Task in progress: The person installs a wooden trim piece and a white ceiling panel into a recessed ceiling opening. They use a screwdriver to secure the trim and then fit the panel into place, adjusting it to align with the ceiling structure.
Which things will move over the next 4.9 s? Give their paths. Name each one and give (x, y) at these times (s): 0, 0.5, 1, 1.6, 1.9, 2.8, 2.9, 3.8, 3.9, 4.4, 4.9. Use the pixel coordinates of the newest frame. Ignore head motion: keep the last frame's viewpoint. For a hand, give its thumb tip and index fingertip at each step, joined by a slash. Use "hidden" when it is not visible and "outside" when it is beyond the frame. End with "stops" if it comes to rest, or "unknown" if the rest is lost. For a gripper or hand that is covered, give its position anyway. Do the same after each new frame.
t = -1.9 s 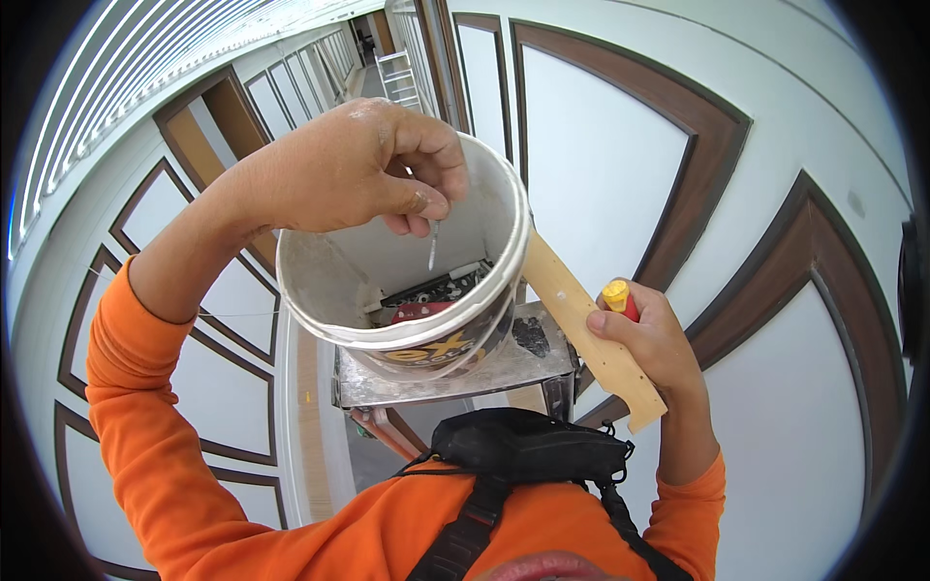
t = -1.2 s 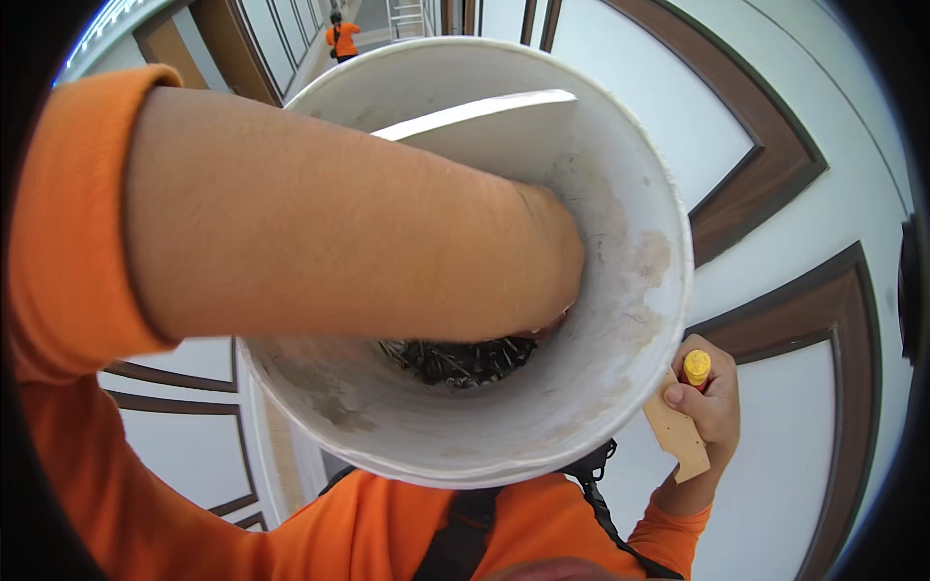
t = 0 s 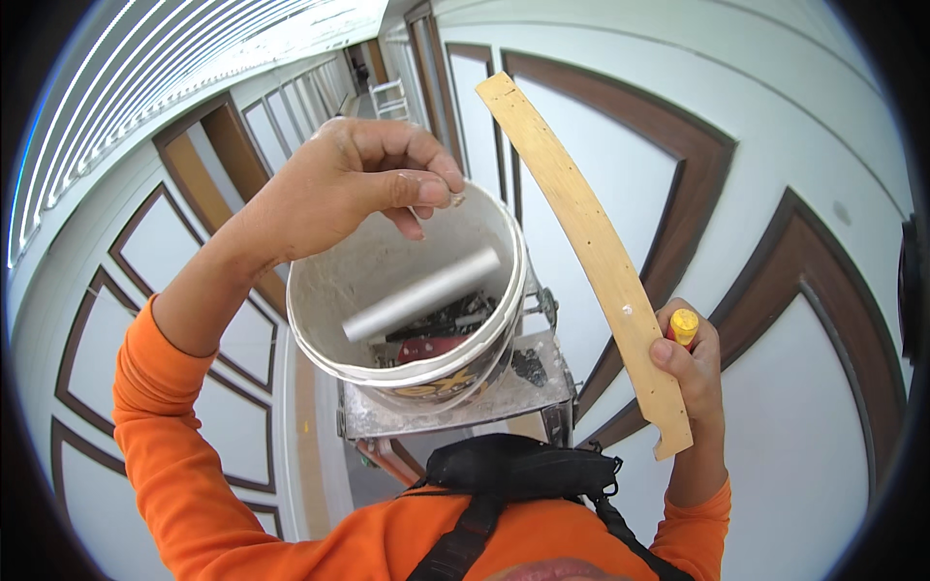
long wooden strip: (596, 247) (645, 202) (679, 200) (660, 205) (645, 211) (729, 96) (767, 95) hidden hidden hidden hidden
red and yellow screwdriver: (682, 330) (733, 347) (744, 347) (735, 350) (729, 347) (761, 286) (783, 283) (872, 306) (863, 337) hidden hidden
white paint bucket with black label: (411, 302) (411, 302) (432, 319) (422, 321) (390, 293) (361, 294) (361, 356) stops
small white-edged ceiling panel: (421, 295) (421, 295) (455, 351) (428, 376) (392, 354) hidden hidden hidden hidden hidden hidden
left hand: (442, 189)/(450, 186) (418, 195)/(441, 190) (428, 268)/(456, 274) (427, 294)/(429, 295) (438, 287)/(437, 286) (401, 246)/(414, 245) (395, 225)/(389, 220) unknown
right hand: (653, 344)/(658, 343) (689, 346)/(706, 338) (710, 351)/(728, 345) (705, 353)/(718, 347) (695, 353)/(709, 343) (735, 272)/(720, 239) (762, 269)/(745, 234) (862, 262)/(870, 233) (854, 306)/(871, 273) unknown

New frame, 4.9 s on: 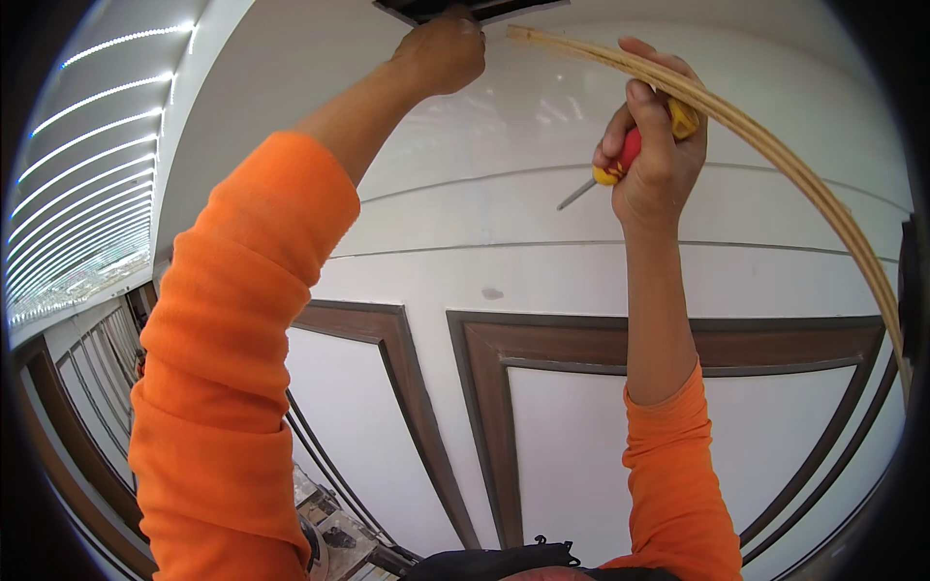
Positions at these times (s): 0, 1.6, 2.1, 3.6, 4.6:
long wooden strip: (763, 141) (492, 12) hidden (437, 14) hidden
red and yellow screwdriver: (625, 154) (692, 74) (721, 64) (479, 51) (454, 67)
left hand: (463, 49)/(461, 45) outside outside (377, 96)/(375, 102) (370, 76)/(369, 74)
right hand: (637, 85)/(640, 62) outside outside outside outside/(447, 14)

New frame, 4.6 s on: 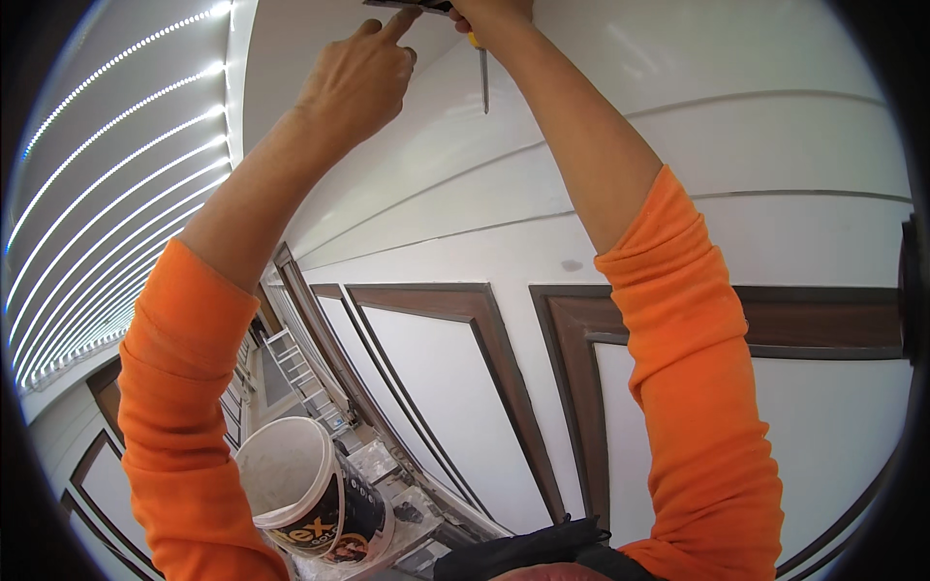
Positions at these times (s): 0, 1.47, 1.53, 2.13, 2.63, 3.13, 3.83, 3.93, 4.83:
red and yellow screwdriver: (477, 38) (479, 58) (483, 67) (446, 38) (481, 25) (446, 35) (448, 29) (444, 33) (457, 42)
left hand: (392, 68)/(393, 65) (369, 50)/(364, 39) (367, 38)/(372, 39) (373, 38)/(374, 35) (371, 34)/(372, 35) (375, 32)/(379, 34) (395, 29)/(396, 26) (395, 36)/(397, 30) (379, 37)/(377, 35)

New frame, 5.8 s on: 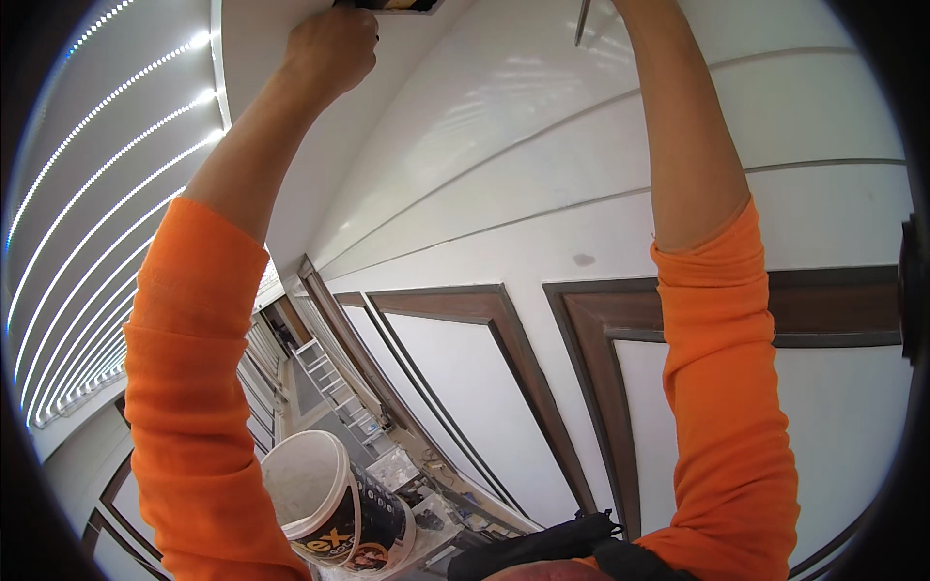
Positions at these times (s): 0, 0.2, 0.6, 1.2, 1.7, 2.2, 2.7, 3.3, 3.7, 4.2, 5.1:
long wooden strip: (403, 3) (405, 3) outside outside outside outside outside outside outside outside outside
red and yellow screwdriver: (584, 15) (614, 2) outside (658, 1) outside (658, 4) (623, 15) (534, 9) (420, 57) outside (459, 21)
small black screw: hidden hidden hidden (379, 32) (376, 31) hidden hidden hidden hidden (319, 87) (372, 108)
left hand: (358, 39)/(350, 43) (354, 42)/(348, 48) (348, 43)/(341, 50) (368, 37)/(364, 45) (363, 34)/(361, 40) (337, 49)/(339, 46) (341, 40)/(344, 40) (370, 48)/(376, 44) (338, 82)/(342, 79) (298, 92)/(301, 96) (358, 117)/(362, 123)

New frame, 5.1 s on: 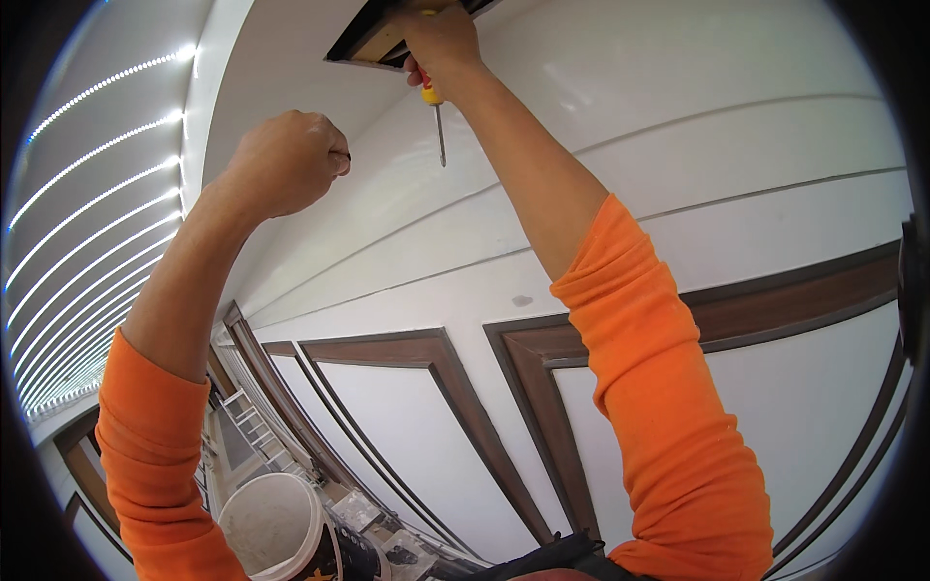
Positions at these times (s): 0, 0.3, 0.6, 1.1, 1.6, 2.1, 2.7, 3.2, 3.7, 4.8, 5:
long wooden strip: (387, 36) (377, 37) (381, 37) (379, 39) (374, 50) (415, 15) outside outside (433, 16) outside outside
red and yellow screwdriver: (429, 81) (431, 85) (434, 85) (431, 79) (440, 78) (535, 127) (638, 133) (650, 140) stops
small black screw: (344, 155) (353, 163) (353, 165) (363, 102) (370, 75) (463, 78) (567, 59) (585, 74) (582, 85) stops
left hand: (332, 163)/(332, 169) (342, 171)/(340, 177) (344, 170)/(339, 181) (352, 108)/(353, 110) (363, 80)/(362, 82) (455, 84)/(442, 92) (460, 21)/(439, 4) (509, 7)/outside outside outside outside
right hand: (401, 9)/(411, 30) (389, 3)/(409, 12) (401, 9)/(415, 22) (396, 3)/(410, 12) (395, 18)/(402, 27) (470, 84)/(469, 82) (589, 73)/(582, 72) (607, 82)/(603, 81) (602, 92)/(598, 92) stops

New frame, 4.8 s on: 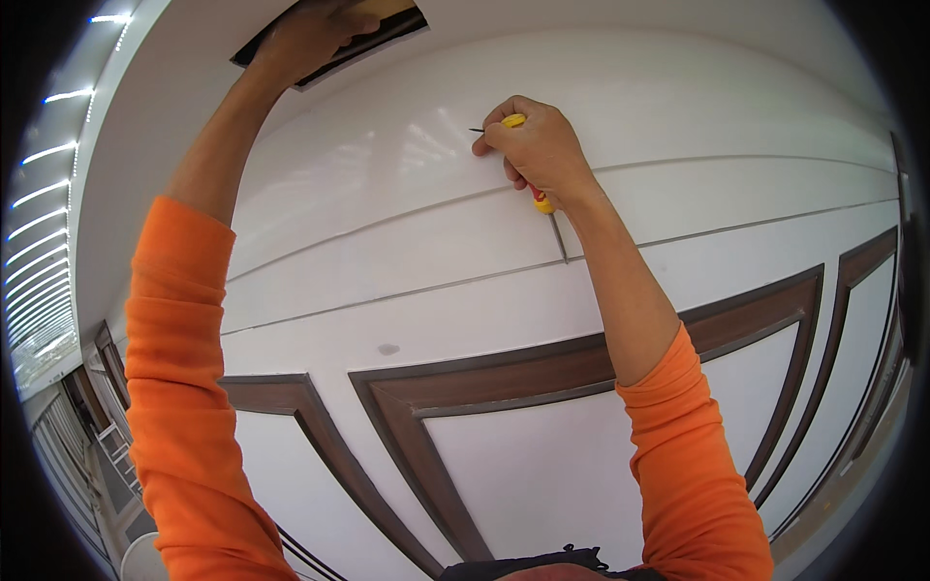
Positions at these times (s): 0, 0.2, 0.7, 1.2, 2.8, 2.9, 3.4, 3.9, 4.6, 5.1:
long wooden strip: (381, 9) (377, 5) (375, 14) hidden hidden hidden hidden (350, 15) (338, 34) (338, 34)
red and yellow screwdriver: (538, 190) (538, 190) (539, 191) (538, 191) (540, 194) (541, 196) (544, 201) (536, 193) (504, 218) (570, 144)
small black screw: (478, 131) (477, 130) (479, 132) (478, 128) (480, 124) (480, 124) (482, 122) (484, 120) (456, 118) (403, 116)
left hand: (380, 12)/(357, 5) (374, 18)/(348, 3) (361, 31)/outside (395, 37)/outside (329, 45)/(304, 33) (305, 40)/(292, 26) (283, 55)/(268, 42) (337, 36)/(313, 18) (465, 102)/(454, 102) (394, 106)/(412, 122)
right hand: (497, 139)/(493, 138) (498, 141)/(493, 140) (499, 141)/(494, 138) (497, 136)/(493, 136) (498, 134)/(498, 134) (503, 138)/(503, 136) (505, 151)/(499, 145) (503, 136)/(497, 133) (473, 128)/(466, 136) (644, 112)/(646, 105)

